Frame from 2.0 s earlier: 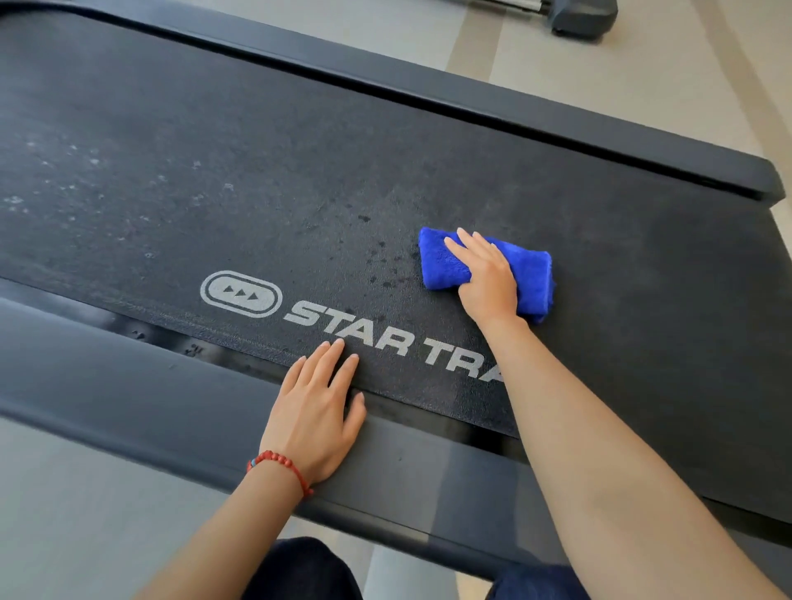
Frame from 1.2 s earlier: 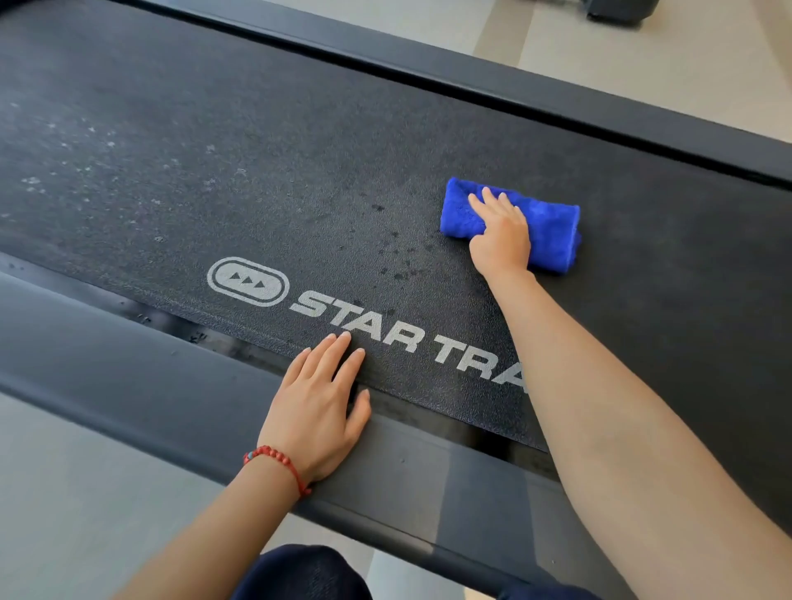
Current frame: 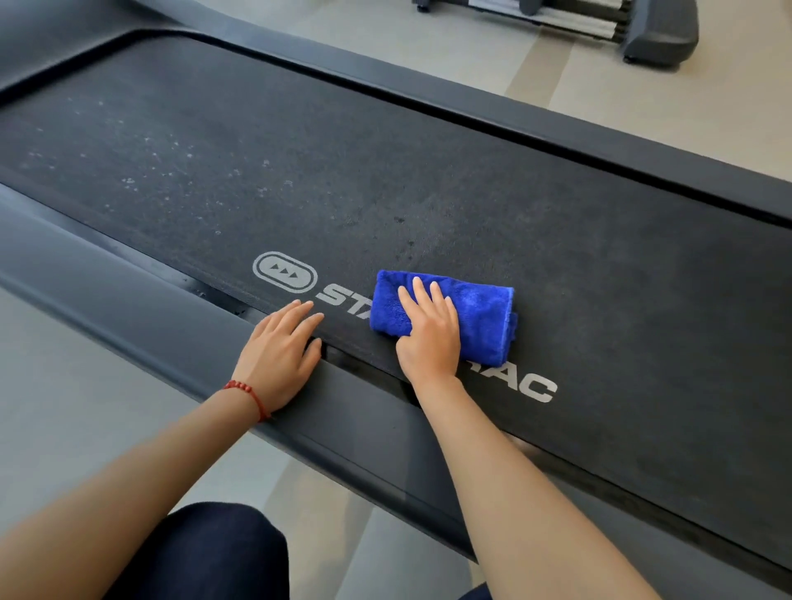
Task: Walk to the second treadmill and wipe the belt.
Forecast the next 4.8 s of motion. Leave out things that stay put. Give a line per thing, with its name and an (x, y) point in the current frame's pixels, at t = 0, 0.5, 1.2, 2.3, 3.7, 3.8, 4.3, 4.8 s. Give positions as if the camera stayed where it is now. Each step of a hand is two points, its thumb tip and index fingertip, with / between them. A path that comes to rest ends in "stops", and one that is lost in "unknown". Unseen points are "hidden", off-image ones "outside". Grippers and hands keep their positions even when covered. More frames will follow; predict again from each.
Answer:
folded blue cloth: (443, 317) (371, 329) (369, 323) (397, 278) (398, 244) (387, 259) (363, 290) (346, 299)
left hand: (318, 337)/(312, 323) (275, 324)/(277, 314) (276, 326)/(281, 319) (279, 324)/(284, 314) (280, 325)/(283, 312) (280, 326)/(281, 315) (258, 305)/(268, 294) (193, 273)/(211, 265)
right hand: (419, 330)/(406, 277) (354, 346)/(337, 288) (357, 342)/(343, 283) (388, 287)/(370, 239) (375, 255)/(368, 213) (364, 272)/(356, 227) (343, 307)/(331, 254) (334, 321)/(322, 268)

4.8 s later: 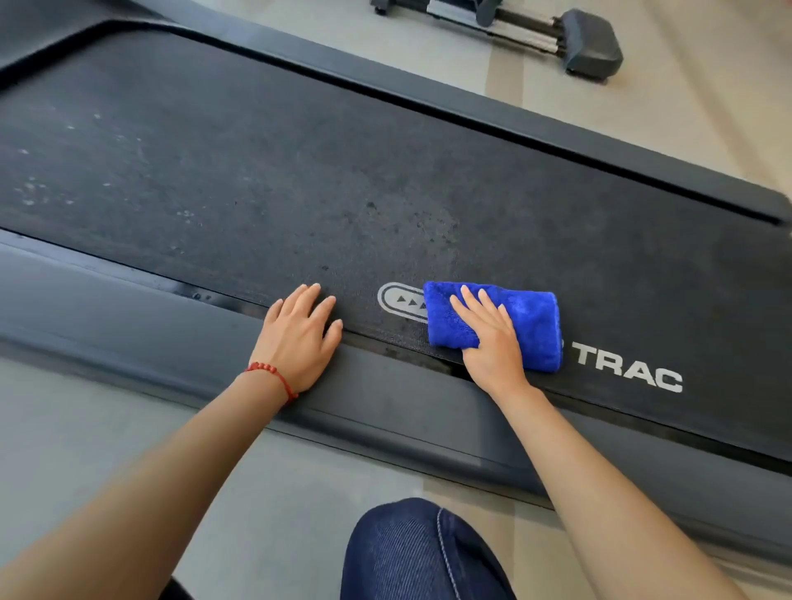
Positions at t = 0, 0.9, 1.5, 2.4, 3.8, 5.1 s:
folded blue cloth: (493, 324) (438, 318) (444, 257) (445, 209) (401, 274) (334, 286)
left hand: (341, 318)/(328, 304) (339, 319)/(330, 316) (338, 323)/(330, 314) (337, 322)/(330, 312) (230, 294)/(222, 281) (207, 299)/(208, 296)
right hand: (479, 348)/(456, 295) (436, 334)/(400, 283) (438, 263)/(414, 221) (426, 217)/(413, 181) (379, 290)/(359, 243) (329, 297)/(298, 247)

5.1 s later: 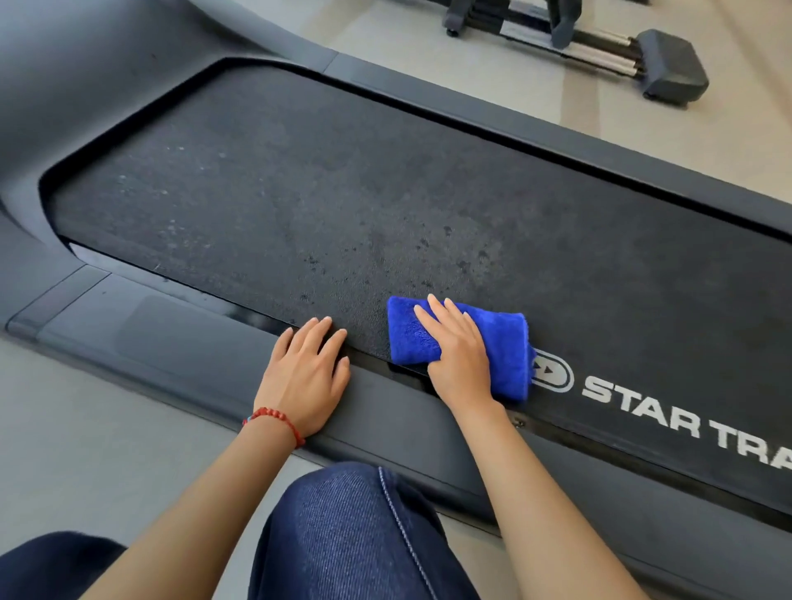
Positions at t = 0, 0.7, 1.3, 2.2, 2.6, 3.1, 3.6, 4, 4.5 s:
folded blue cloth: (459, 345) (468, 274) (473, 220) (419, 281) (390, 315) (387, 317) (350, 311) (337, 297) (355, 246)
left hand: (343, 357)/(334, 347) (344, 351)/(335, 340) (350, 341)/(338, 334) (340, 345)/(332, 335) (261, 321)/(259, 309) (236, 319)/(239, 314) (233, 318)/(238, 312) stops
right hand: (452, 356)/(423, 302) (456, 278)/(435, 236) (459, 221)/(442, 187) (395, 296)/(380, 250) (372, 335)/(353, 281) (370, 335)/(352, 280) (333, 332)/(307, 281) (328, 316)/(298, 265) (345, 256)/(321, 211)

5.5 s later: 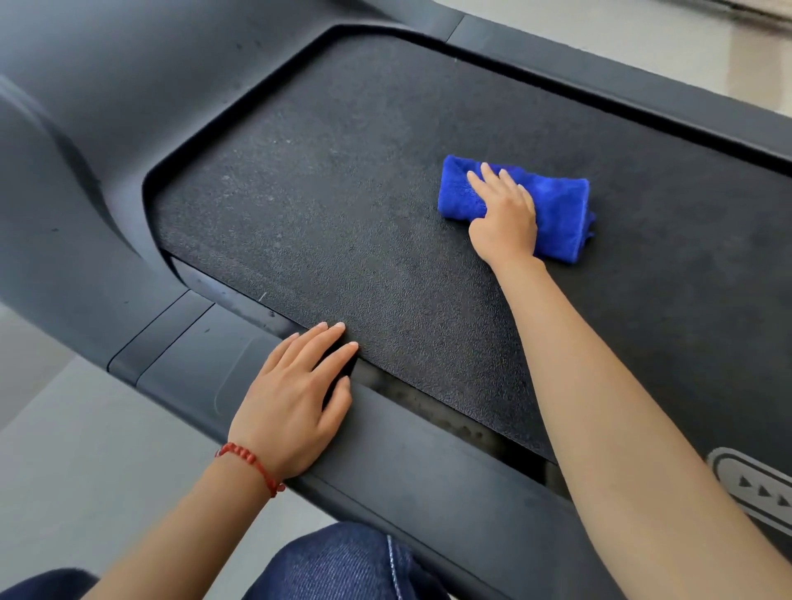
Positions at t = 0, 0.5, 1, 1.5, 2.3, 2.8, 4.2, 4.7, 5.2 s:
folded blue cloth: (515, 207) (479, 263) (441, 322) (433, 322) (342, 294) (382, 235) (348, 195) (292, 242) (275, 242)
left hand: (345, 373)/(351, 348) (345, 376)/(343, 351) (286, 331)/(293, 310) (210, 308)/(226, 302) (211, 309)/(227, 293) (212, 306)/(228, 290) (208, 301)/(221, 286) (151, 264)/(160, 254) (152, 263)/(157, 254)
right hand: (488, 217)/(473, 169) (451, 286)/(429, 230) (420, 346)/(393, 280) (418, 351)/(392, 280) (332, 318)/(300, 253) (376, 250)/(342, 192) (320, 211)/(303, 157) (270, 270)/(242, 217) (258, 262)/(227, 208)

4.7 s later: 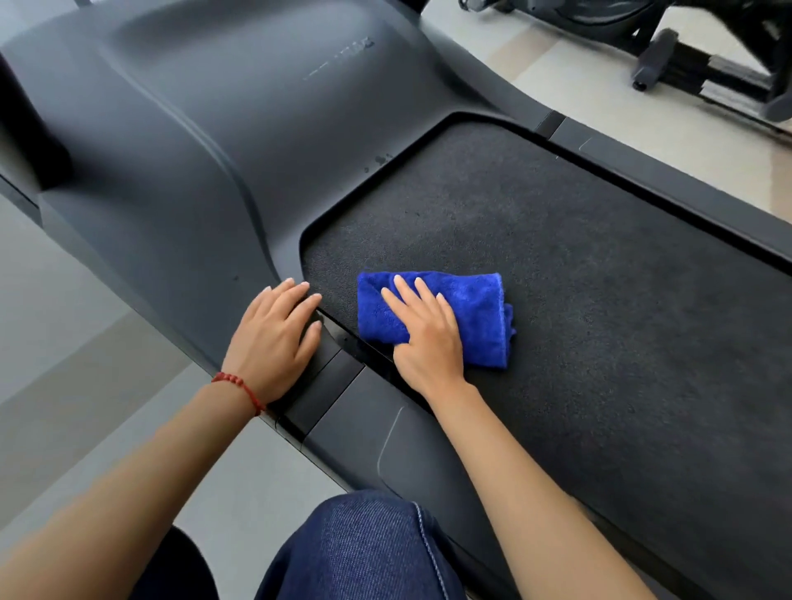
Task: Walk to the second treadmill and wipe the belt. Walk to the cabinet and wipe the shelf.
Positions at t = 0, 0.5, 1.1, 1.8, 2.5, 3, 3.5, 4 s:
folded blue cloth: (433, 315) (418, 314) (430, 228) (419, 226) (391, 296) (397, 317) (396, 316) (312, 320)
left hand: (316, 322)/(309, 307) (316, 321)/(306, 306) (312, 318)/(307, 303) (311, 317)/(306, 302) (307, 316)/(300, 296) (301, 325)/(296, 312) (245, 342)/(244, 317) (167, 354)/(173, 324)
right hand: (411, 339)/(388, 285) (402, 330)/(375, 274) (418, 239)/(391, 197) (400, 241)/(380, 197) (381, 327)/(344, 276) (390, 345)/(357, 298) (395, 329)/(369, 293) (319, 301)/(292, 288)

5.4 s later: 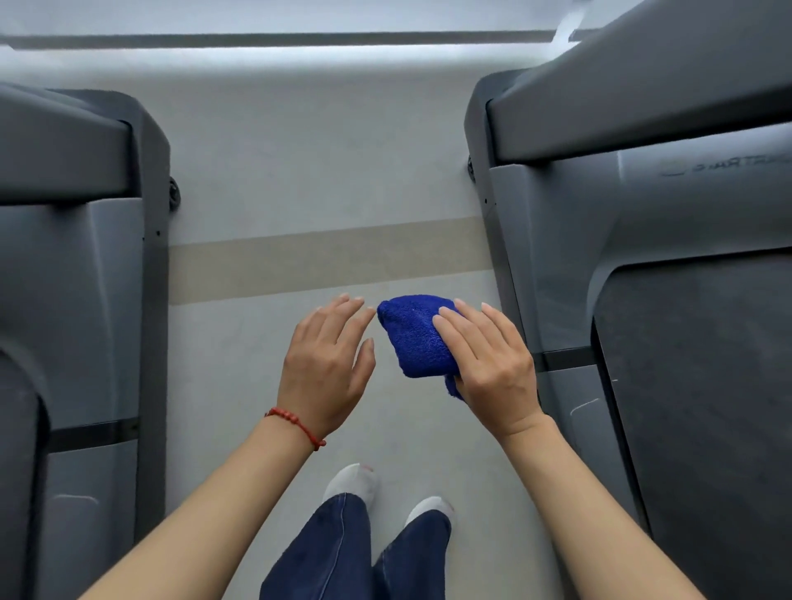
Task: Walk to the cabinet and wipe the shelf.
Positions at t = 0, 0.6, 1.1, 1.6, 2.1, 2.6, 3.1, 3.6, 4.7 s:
folded blue cloth: (429, 339) (571, 243) hidden hidden hidden hidden hidden hidden hidden
left hand: (365, 333)/(366, 307) (369, 169)/(392, 90) unknown
right hand: (463, 331)/(441, 310) (665, 233)/(644, 139) unknown

